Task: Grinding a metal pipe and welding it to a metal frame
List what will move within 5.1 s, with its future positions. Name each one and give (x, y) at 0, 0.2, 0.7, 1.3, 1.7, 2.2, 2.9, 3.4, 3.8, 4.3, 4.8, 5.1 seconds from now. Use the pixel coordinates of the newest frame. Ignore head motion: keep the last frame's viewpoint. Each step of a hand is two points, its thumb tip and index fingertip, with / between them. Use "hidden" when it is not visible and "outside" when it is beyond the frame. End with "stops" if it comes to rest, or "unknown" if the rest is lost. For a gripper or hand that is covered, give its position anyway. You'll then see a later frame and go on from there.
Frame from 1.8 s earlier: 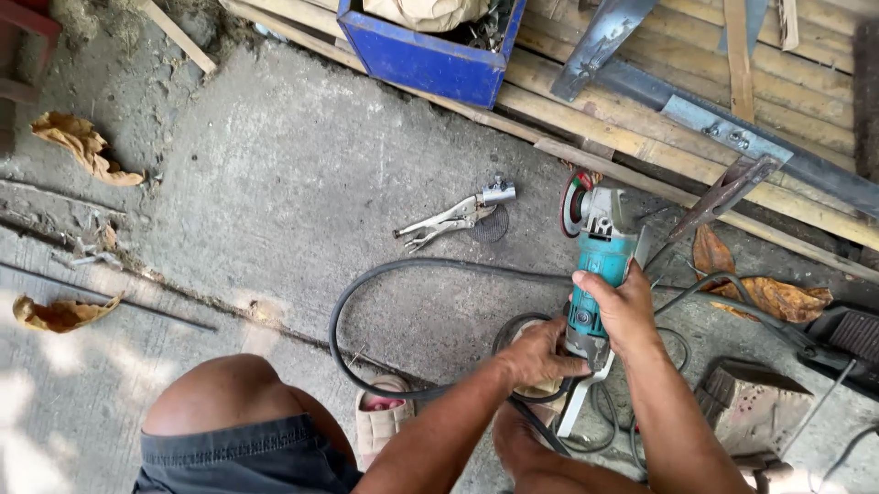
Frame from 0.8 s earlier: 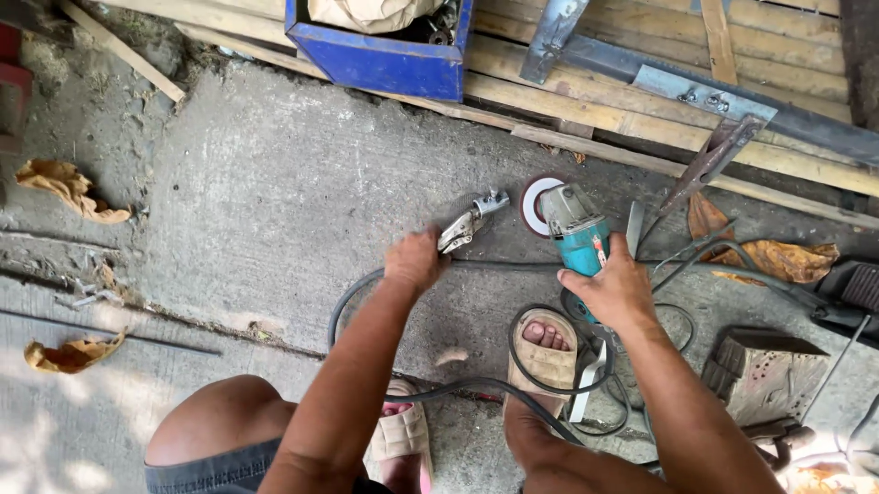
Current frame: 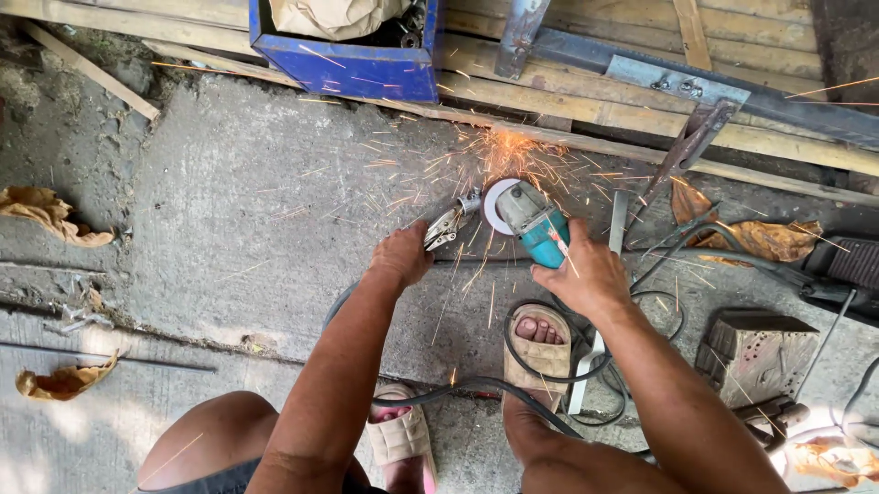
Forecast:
teal angle grinder: (536, 231) (539, 228) (545, 212) (565, 226) (538, 229) (544, 227) (544, 232) (537, 236) (531, 236) (584, 219) (549, 278) (546, 277)
locking pliers clamping a short metal pipe: (445, 225) (443, 224) (447, 216) (432, 224) (433, 224) (443, 229) (447, 231) (448, 234) (449, 238) (464, 250) (479, 261) (484, 271)
left hand: (429, 255)/(424, 240) (427, 253)/(423, 238) (413, 239)/(416, 231) (416, 244)/(414, 233) (422, 247)/(417, 238) (420, 252)/(417, 245) (415, 234)/(407, 236) (414, 239)/(405, 241) (424, 240)/(410, 231) (470, 301)/(452, 289) (494, 304)/(486, 295) (494, 303)/(485, 297)
right hand: (534, 267)/(565, 235) (534, 264)/(565, 235) (542, 249)/(571, 220) (555, 265)/(600, 222) (542, 264)/(573, 218) (548, 261)/(578, 218) (546, 268)/(576, 226) (538, 271)/(566, 229) (533, 270)/(559, 227) (569, 262)/(612, 230) (541, 318)/(560, 285) (545, 310)/(557, 284)

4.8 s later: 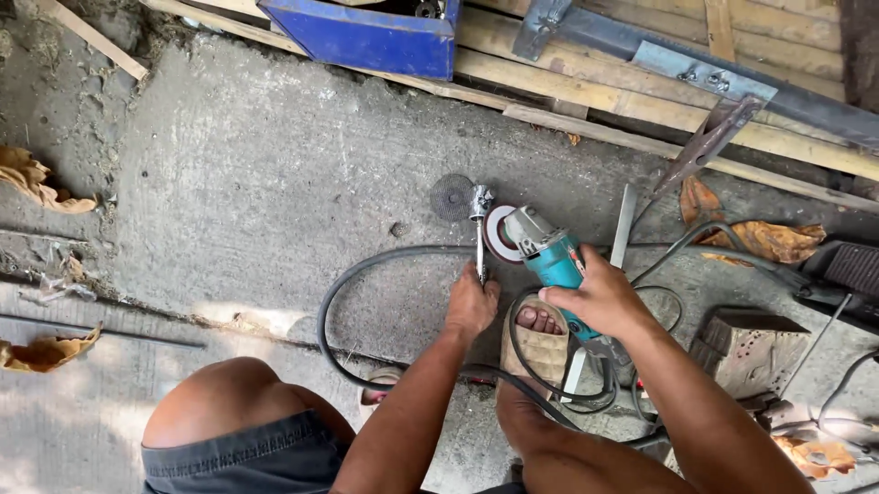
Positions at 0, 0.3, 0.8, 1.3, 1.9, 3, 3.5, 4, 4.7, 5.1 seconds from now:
teal angle grinder: (551, 261) (549, 259) (541, 256) (540, 255) (588, 208) (564, 204) (572, 197) (550, 198) stops
locking pliers clamping a short metal pipe: (479, 240) (485, 252) (488, 260) (487, 261) (497, 237) (499, 236) (490, 237) (484, 220) (486, 219) (494, 230)
left hand: (491, 284)/(483, 276) (491, 284)/(482, 277) (501, 284)/(480, 275) (498, 285)/(482, 279) (512, 280)/(491, 276) (510, 280)/(492, 273) (499, 269)/(492, 280) (491, 250)/(483, 261) (495, 248)/(484, 261) (512, 270)/(498, 285)
right hand: (542, 301)/(562, 268) (546, 292)/(559, 266) (529, 297)/(545, 263) (527, 293)/(541, 264) (586, 251)/(632, 205) (566, 242)/(603, 197) (575, 234)/(616, 183) (558, 235)/(592, 183) stops

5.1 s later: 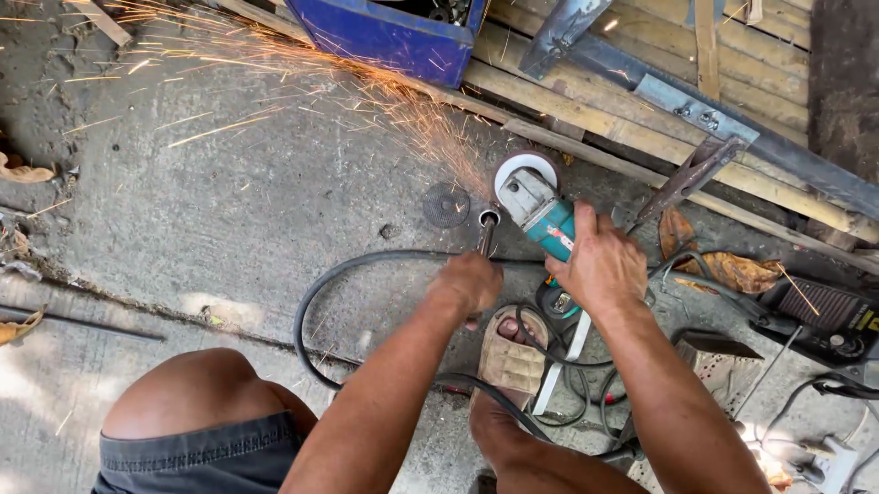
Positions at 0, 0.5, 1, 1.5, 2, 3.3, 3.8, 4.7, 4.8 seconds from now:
teal angle grinder: (544, 217) (545, 218) (544, 218) (582, 217) (587, 272) (553, 259) (548, 241) (544, 228) (554, 226)
locking pliers clamping a short metal pipe: (486, 240) (492, 245) (492, 248) (487, 254) (477, 260) (469, 262) (459, 263) (449, 263) (443, 256)
left hand: (502, 282)/(484, 295) (498, 287)/(482, 286) (502, 288)/(484, 289) (488, 299)/(473, 294) (479, 300)/(478, 302) (472, 296)/(471, 306) (459, 297)/(458, 304) (454, 289)/(435, 303) (425, 280)/(415, 291)
right hand: (547, 252)/(584, 209) (548, 252)/(586, 213) (544, 251)/(585, 213) (574, 254)/(623, 213) (565, 311)/(591, 279) (547, 303)/(577, 272) (547, 281)/(576, 250) (546, 267)/(578, 231) (554, 265)/(588, 227)

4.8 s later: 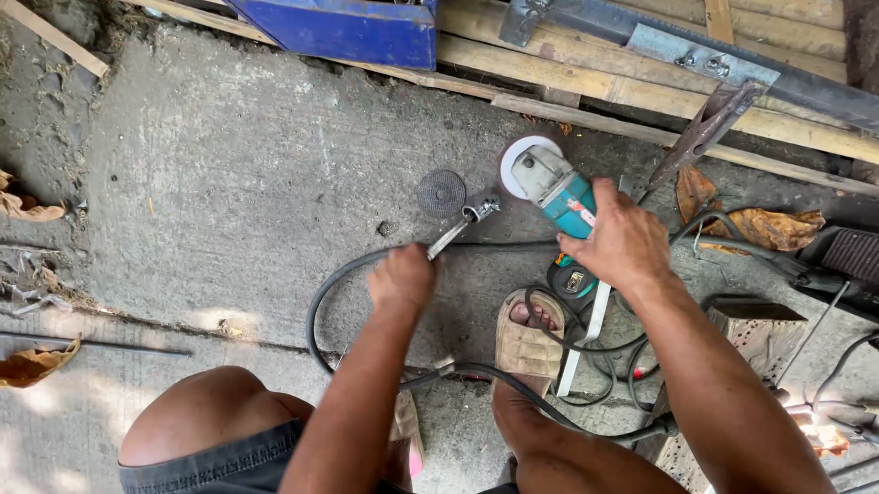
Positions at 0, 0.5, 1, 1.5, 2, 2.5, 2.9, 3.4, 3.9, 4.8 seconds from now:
teal angle grinder: (560, 193) (541, 207) (543, 201) (527, 198) (519, 201) (523, 200) (523, 202) (595, 194) (553, 254) (568, 248)
locking pliers clamping a short metal pipe: (449, 236) (433, 210) (431, 210) (427, 218) (430, 215) (427, 210) (427, 209) (460, 240) (476, 238) (470, 231)
left hand: (432, 263)/(425, 274) (391, 225)/(387, 226) (397, 230)/(387, 226) (392, 227)/(386, 226) (388, 220)/(388, 222) (393, 220)/(382, 219) (389, 223)/(376, 217) (478, 298)/(461, 295) (490, 282)/(475, 277) (489, 274)/(490, 276)
right hand: (563, 235)/(598, 190) (543, 244)/(574, 203) (545, 241)/(575, 198) (537, 235)/(561, 192) (530, 236)/(554, 193) (529, 240)/(557, 197) (529, 239)/(555, 195) (579, 239)/(620, 207) (546, 296)/(558, 265) (559, 289)/(573, 258)

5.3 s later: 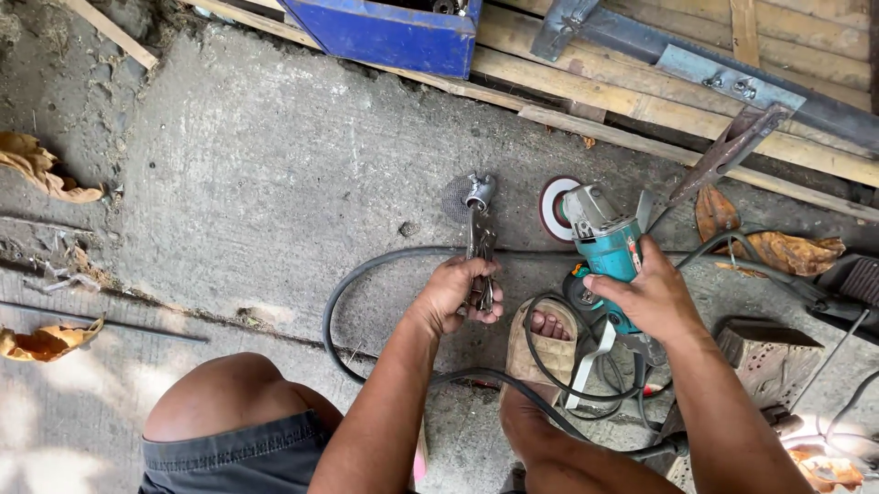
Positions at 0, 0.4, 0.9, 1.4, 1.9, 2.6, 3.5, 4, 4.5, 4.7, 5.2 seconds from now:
teal angle grinder: (604, 244) (604, 229) (585, 231) (576, 226) (616, 209) (567, 206) (627, 190) (630, 214) stops
locking pliers clamping a short metal pipe: (481, 236) (488, 238) (497, 241) (496, 239) (477, 239) (499, 208) (449, 219) (469, 213) (479, 220) (463, 226) (473, 254)
left hand: (490, 268)/(491, 267) (486, 283)/(470, 277) (496, 288)/(472, 262) (501, 283)/(481, 275) (483, 276)/(480, 279) (481, 265)/(477, 259) (441, 259)/(442, 238) (460, 274)/(450, 226) (457, 275)/(451, 224) (458, 276)/(457, 247) (477, 290)/(456, 296)
right hand: (586, 286)/(615, 258) (590, 272)/(632, 238) (583, 272)/(620, 233) (580, 270)/(615, 227) (603, 258)/(656, 217) (572, 245)/(607, 199) (611, 243)/(671, 204) (601, 265)/(663, 225) (603, 263)/(662, 224) (600, 261)/(660, 222) (606, 265)/(660, 233)

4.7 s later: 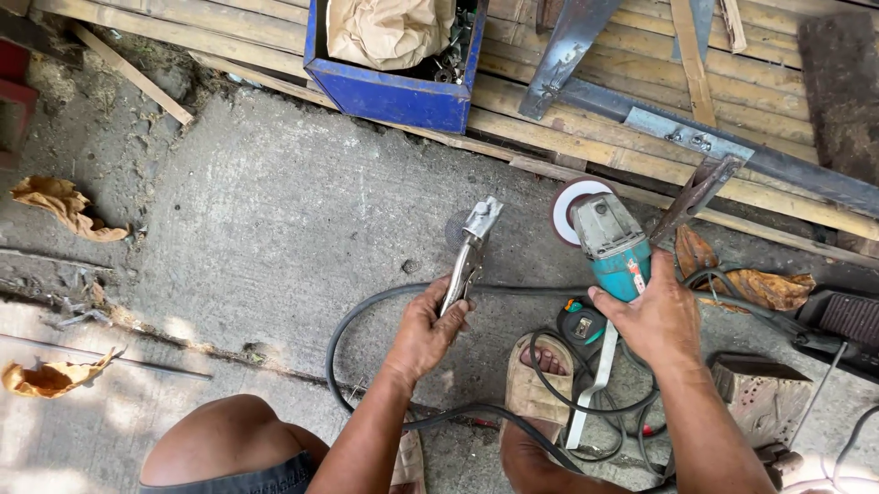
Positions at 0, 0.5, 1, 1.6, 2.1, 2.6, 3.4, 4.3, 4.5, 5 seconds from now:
teal angle grinder: (613, 247) (615, 252) (614, 250) (601, 246) (559, 249) (556, 244) (619, 257) (601, 257) stops
locking pliers clamping a short metal pipe: (467, 261) (477, 285) (479, 291) (464, 258) (462, 255) (460, 257) (486, 282) (488, 277) (488, 276) (504, 270)
left hand: (463, 306)/(462, 280) (481, 318)/(462, 324) (475, 311)/(454, 319) (447, 292)/(434, 280) (447, 287)/(432, 276) (442, 288)/(428, 279) (492, 298)/(471, 300) (493, 306)/(466, 295) stops
right hand: (592, 292)/(643, 257) (598, 296)/(644, 267) (600, 296)/(650, 263) (587, 288)/(628, 262) (559, 290)/(588, 260) (557, 286)/(585, 255) (598, 301)/(644, 281) (583, 299)/(624, 272) stops

